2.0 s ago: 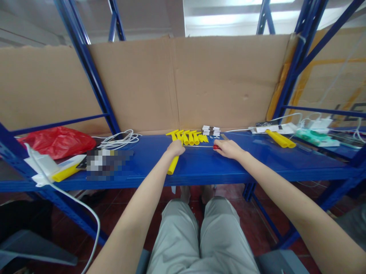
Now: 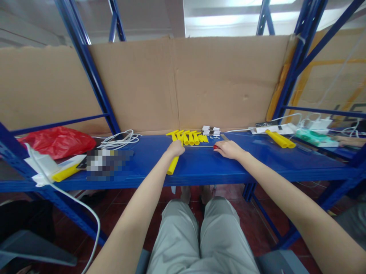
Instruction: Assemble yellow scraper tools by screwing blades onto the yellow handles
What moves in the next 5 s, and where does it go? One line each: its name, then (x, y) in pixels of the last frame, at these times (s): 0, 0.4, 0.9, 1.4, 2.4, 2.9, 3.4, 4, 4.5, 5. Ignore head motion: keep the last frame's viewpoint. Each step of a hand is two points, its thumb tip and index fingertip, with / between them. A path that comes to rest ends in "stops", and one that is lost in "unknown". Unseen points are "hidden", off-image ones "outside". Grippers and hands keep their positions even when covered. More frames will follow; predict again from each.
yellow scraper handle: (173, 163) (173, 163) (173, 163) (173, 164) (175, 163) (181, 160) (182, 161) stops
red-handled screwdriver: (215, 148) (215, 147) (215, 148) (216, 148) (220, 143) (221, 143) (222, 143) (219, 142) stops
left hand: (181, 149)/(182, 148) (181, 149)/(181, 148) (182, 149)/(181, 148) (182, 149)/(181, 147) (183, 149)/(182, 147) (191, 151)/(188, 147) stops
right hand: (214, 148)/(216, 148) (215, 149)/(216, 148) (214, 150)/(216, 149) (215, 149)/(216, 149) (228, 145)/(222, 141) (228, 145)/(221, 140) (230, 144)/(223, 139) (224, 141)/(217, 139) (215, 139)/(210, 139) (215, 140)/(210, 138)

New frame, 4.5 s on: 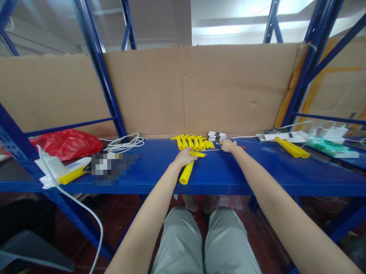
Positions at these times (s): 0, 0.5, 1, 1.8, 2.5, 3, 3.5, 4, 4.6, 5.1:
left hand: (197, 158)/(192, 150) (198, 158)/(192, 149) (198, 158)/(192, 149) (199, 158)/(196, 149) (200, 159)/(198, 149) (201, 158)/(198, 149) (201, 158)/(199, 149) (199, 155)/(199, 148) (200, 157)/(204, 154) (204, 158)/(205, 160)
right hand: (221, 145)/(216, 144) (221, 146)/(216, 143) (220, 147)/(219, 147) (203, 152)/(205, 153) (201, 155)/(204, 157) (202, 155)/(204, 157) (203, 153)/(203, 151) (203, 153)/(202, 148) (205, 154)/(202, 150) (206, 155)/(201, 151)

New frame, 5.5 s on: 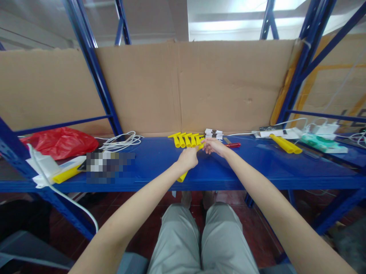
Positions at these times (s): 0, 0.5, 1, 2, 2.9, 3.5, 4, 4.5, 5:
right hand: (203, 142)/(200, 143) (224, 141)/(220, 138) (222, 143)/(221, 142) (221, 142)/(220, 141) (220, 143)/(217, 142) (216, 142)/(215, 143) (217, 144)/(216, 146) (213, 139)/(213, 142) (195, 143)/(199, 146)

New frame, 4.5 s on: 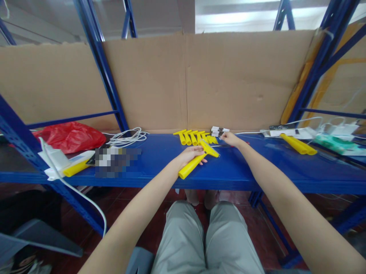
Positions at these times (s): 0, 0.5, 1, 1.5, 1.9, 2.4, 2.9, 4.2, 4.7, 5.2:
red-handled screwdriver: (230, 145) (230, 145) (230, 145) (230, 145) (230, 145) (230, 145) (230, 145) (234, 146) (236, 145) (239, 140)
right hand: (220, 137)/(220, 140) (203, 141)/(206, 144) (201, 144)/(204, 146) (201, 145)/(203, 147) (203, 144)/(204, 145) (202, 146)/(205, 143) (201, 146)/(204, 143) (230, 146)/(231, 147) (234, 146)/(233, 146) (237, 141)/(236, 140)

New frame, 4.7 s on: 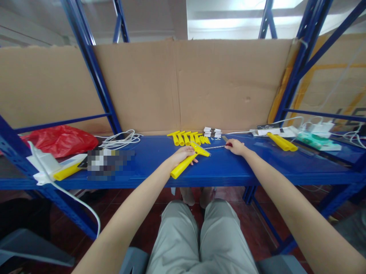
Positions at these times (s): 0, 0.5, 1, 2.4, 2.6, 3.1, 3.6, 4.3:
red-handled screwdriver: (226, 145) (229, 140) (225, 139) stops
right hand: (225, 146)/(224, 146) (228, 140)/(226, 140) (224, 140)/(222, 140) (225, 138)/(224, 138) (225, 138)/(224, 138) (225, 138)/(223, 137) (225, 139)/(223, 139) (223, 141)/(222, 142)

